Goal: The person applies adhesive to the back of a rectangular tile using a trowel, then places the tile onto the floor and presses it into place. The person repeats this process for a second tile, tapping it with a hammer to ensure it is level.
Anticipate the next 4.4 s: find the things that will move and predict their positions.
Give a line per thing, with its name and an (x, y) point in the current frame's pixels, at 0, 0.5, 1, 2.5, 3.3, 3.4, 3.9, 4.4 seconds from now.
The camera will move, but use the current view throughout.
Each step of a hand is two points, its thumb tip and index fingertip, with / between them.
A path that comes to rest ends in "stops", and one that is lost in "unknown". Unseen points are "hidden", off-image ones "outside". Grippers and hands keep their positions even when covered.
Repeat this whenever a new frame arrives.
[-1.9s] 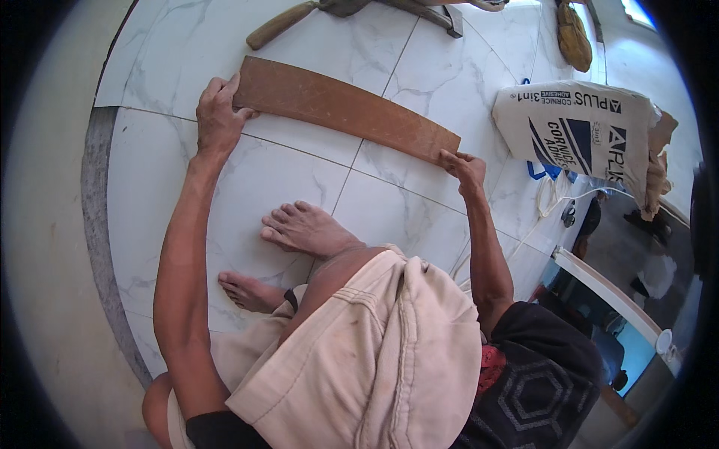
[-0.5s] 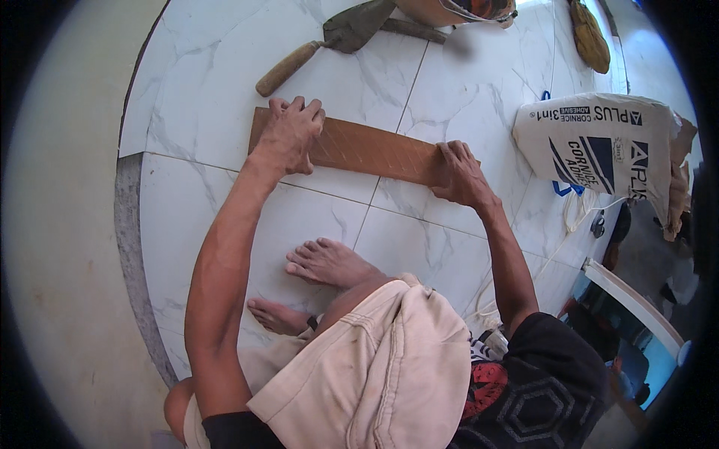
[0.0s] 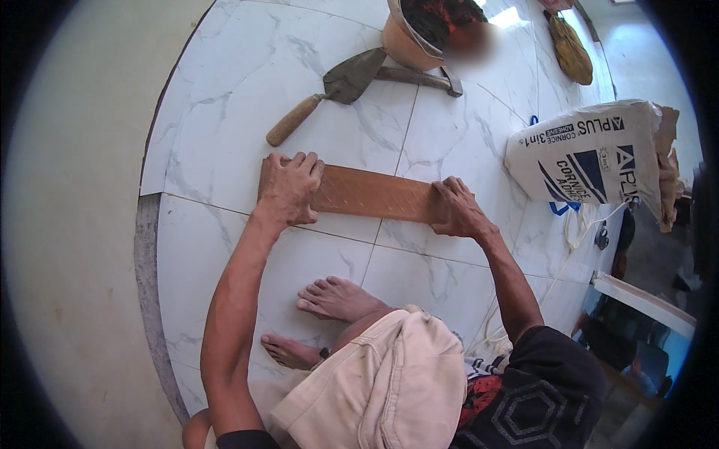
long brown rectangular tile: (368, 194) (355, 194) (349, 188) (289, 242) (287, 246) (295, 238) (291, 248) (292, 244)
wooden-handled trowel: (340, 84) (340, 84) (340, 84) (340, 84) (322, 66) (387, 57) (371, 47) (529, 93)
left hand: (310, 211)/(316, 172) (301, 225)/(304, 175) (299, 220)/(286, 171) (242, 298)/(231, 312) (226, 331)/(226, 319) (231, 325)/(235, 313) (240, 319)/(244, 307) (246, 310)/(249, 299)
right hand: (439, 228)/(438, 184) (437, 227)/(430, 184) (432, 215)/(423, 174) (335, 214)/(294, 192) (308, 115)/(312, 116) (356, 112)/(361, 116) (376, 87)/(377, 70) (321, 291)/(318, 282)

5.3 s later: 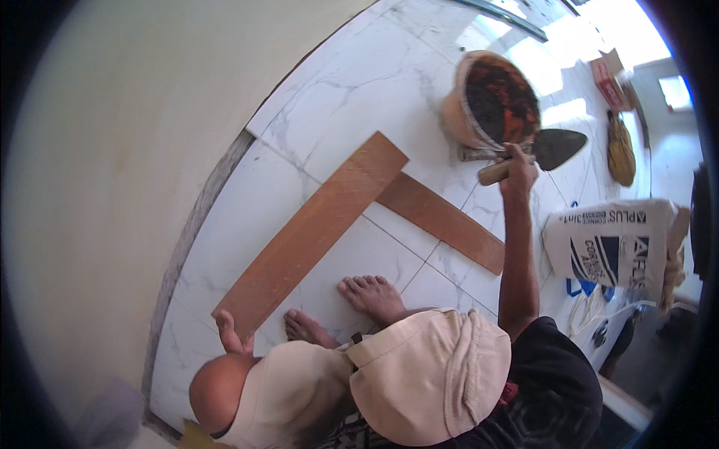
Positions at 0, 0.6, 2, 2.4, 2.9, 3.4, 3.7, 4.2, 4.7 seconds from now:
long brown rectangular tile: (311, 233) (313, 164) (371, 139) (368, 138) (376, 129) stops
wooden-handled trowel: (546, 153) (559, 174) (473, 142) (472, 141) (512, 151) (531, 152) (531, 159) (522, 168) (521, 165)
orange bucket of adhesive: (492, 104) (479, 136) stops
left hand: (222, 310)/(222, 306) (192, 289)/(206, 275) (265, 198)/(267, 190) (258, 190)/(263, 186) (253, 178)/(259, 172) (256, 174)/(260, 168) (259, 177)/(261, 171) (259, 175)/(256, 168) (259, 173)/(255, 165)
right hand: (507, 143)/(513, 144) (528, 191)/(529, 207) (499, 138)/(513, 147) (498, 144)/(517, 161) (538, 168)/(548, 185) (560, 168)/(567, 183) (556, 178)/(563, 191) (546, 191)/(551, 204) (542, 189)/(547, 202)

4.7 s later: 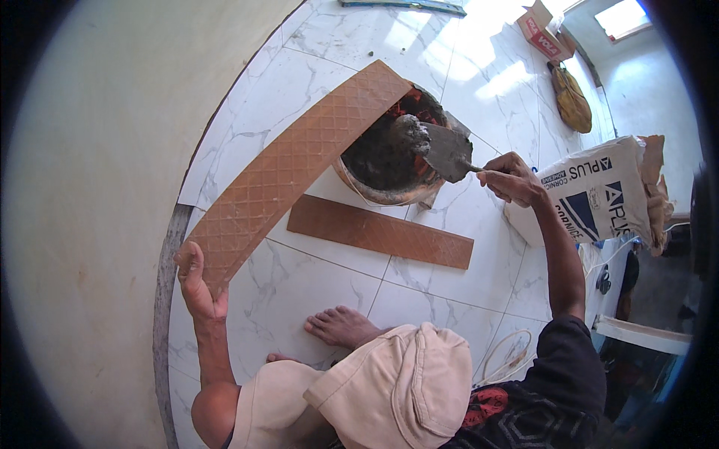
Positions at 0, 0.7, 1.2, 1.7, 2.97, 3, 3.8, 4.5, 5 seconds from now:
wooden-handled trowel: (453, 157) (453, 156) (451, 145) (443, 91) (421, 104) (420, 103) (411, 118) (388, 145) (382, 179)
left hand: (192, 247)/(193, 236) (194, 247)/(195, 238) (194, 246)/(195, 235) (192, 243)/(194, 237) (187, 240)/(193, 233) (187, 239)/(193, 232) (185, 233)/(190, 230) stops
right hand: (479, 176)/(491, 187) (476, 183)/(482, 195) (473, 172)/(476, 186) (464, 118)/(475, 123) (446, 140)/(448, 126) (447, 141)/(448, 126) (438, 159)/(438, 140) (417, 190)/(417, 168) (414, 235)/(414, 204)

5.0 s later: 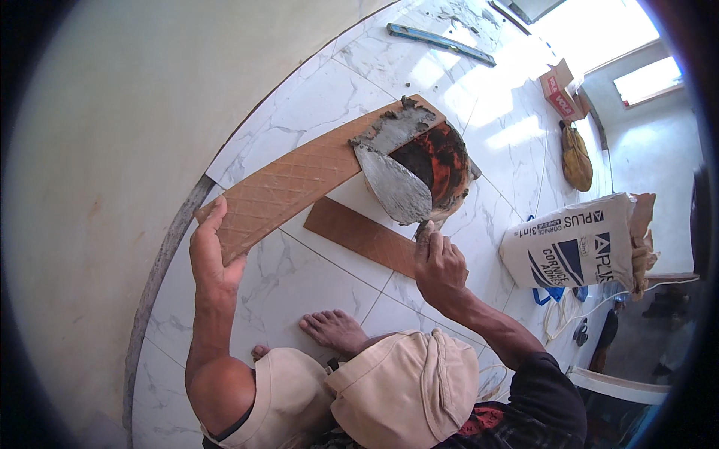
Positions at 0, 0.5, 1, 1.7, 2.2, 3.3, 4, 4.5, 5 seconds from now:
long brown rectangular tile: (322, 167) (323, 165) (321, 167) (318, 174) (318, 171) (324, 168) (339, 165) (344, 165) (339, 172)
wooden-handled trowel: (406, 196) (410, 155) (456, 185) (445, 132) (468, 167) (415, 171) (435, 183) (459, 177) (413, 178)
left hand: (216, 198)/(219, 197) (224, 199)/(224, 198) (227, 201)/(227, 202) (224, 215)/(226, 215) (216, 209)/(219, 209) (231, 208)/(229, 207) (258, 202)/(259, 203) (235, 195)/(254, 201) (235, 193)/(254, 198)
right hand: (425, 252)/(430, 223) (429, 203)/(432, 183) (461, 240)/(465, 233) (468, 142)/(470, 166) (494, 178)/(498, 204) (436, 178)/(443, 169) (465, 186)/(481, 197) (489, 199)/(495, 207) (433, 215)/(437, 201)

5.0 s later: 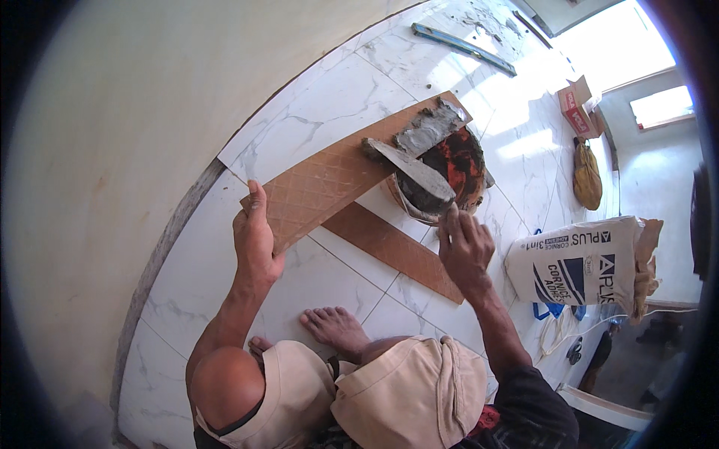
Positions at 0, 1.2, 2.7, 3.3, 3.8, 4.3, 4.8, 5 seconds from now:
wooden-handled trowel: (430, 181) (408, 196) (429, 168) (440, 190) (485, 195) (407, 185) (381, 216) (373, 224)
left hand: (249, 179)/(267, 186) (256, 175)/(270, 184) (253, 177)/(253, 190) (252, 178)/(257, 189) (235, 182)/(274, 174) (233, 188)/(268, 182) (240, 180)/(265, 179) (244, 182)/(273, 186)
right hand: (447, 220)/(452, 206) (432, 250)/(431, 224) (453, 184)/(452, 179) (468, 198)/(480, 204) (517, 222)/(520, 228) (436, 236)/(439, 216) (410, 263)/(409, 242) (403, 270)/(399, 253)

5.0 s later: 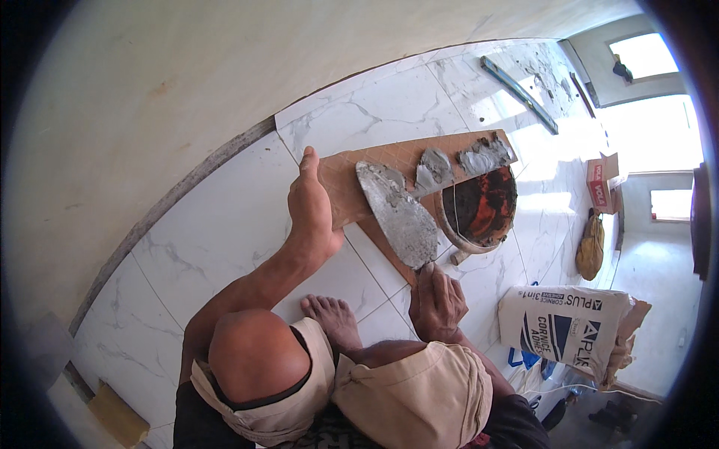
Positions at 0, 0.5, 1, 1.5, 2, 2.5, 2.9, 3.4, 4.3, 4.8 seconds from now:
long brown rectangular tile: (416, 168) (413, 166) (420, 167) (414, 163) (410, 160) (408, 161) (415, 161) (402, 158) (398, 156) (405, 154)
wooden-handled trowel: (409, 230) (418, 263) (423, 223) (518, 221) (470, 200) (470, 197) (466, 214) (525, 223) (520, 177) (505, 194)
left hand: (307, 147)/(325, 162) (301, 149)/(316, 161) (310, 146)/(319, 157) (300, 142)/(308, 149) (295, 143)/(303, 152) (294, 149)/(293, 152) (299, 150)/(297, 154) (287, 153)/(283, 148) (294, 155)/(282, 138) (287, 122)/(294, 133)
right hand: (423, 281)/(427, 265) (431, 298)/(435, 290) (423, 274)/(430, 258) (529, 268)/(533, 256) (483, 214)/(484, 213) (487, 218)/(487, 218) (479, 224)/(487, 226) (543, 248)/(541, 259) (515, 221)/(522, 214) (495, 243)/(505, 225)

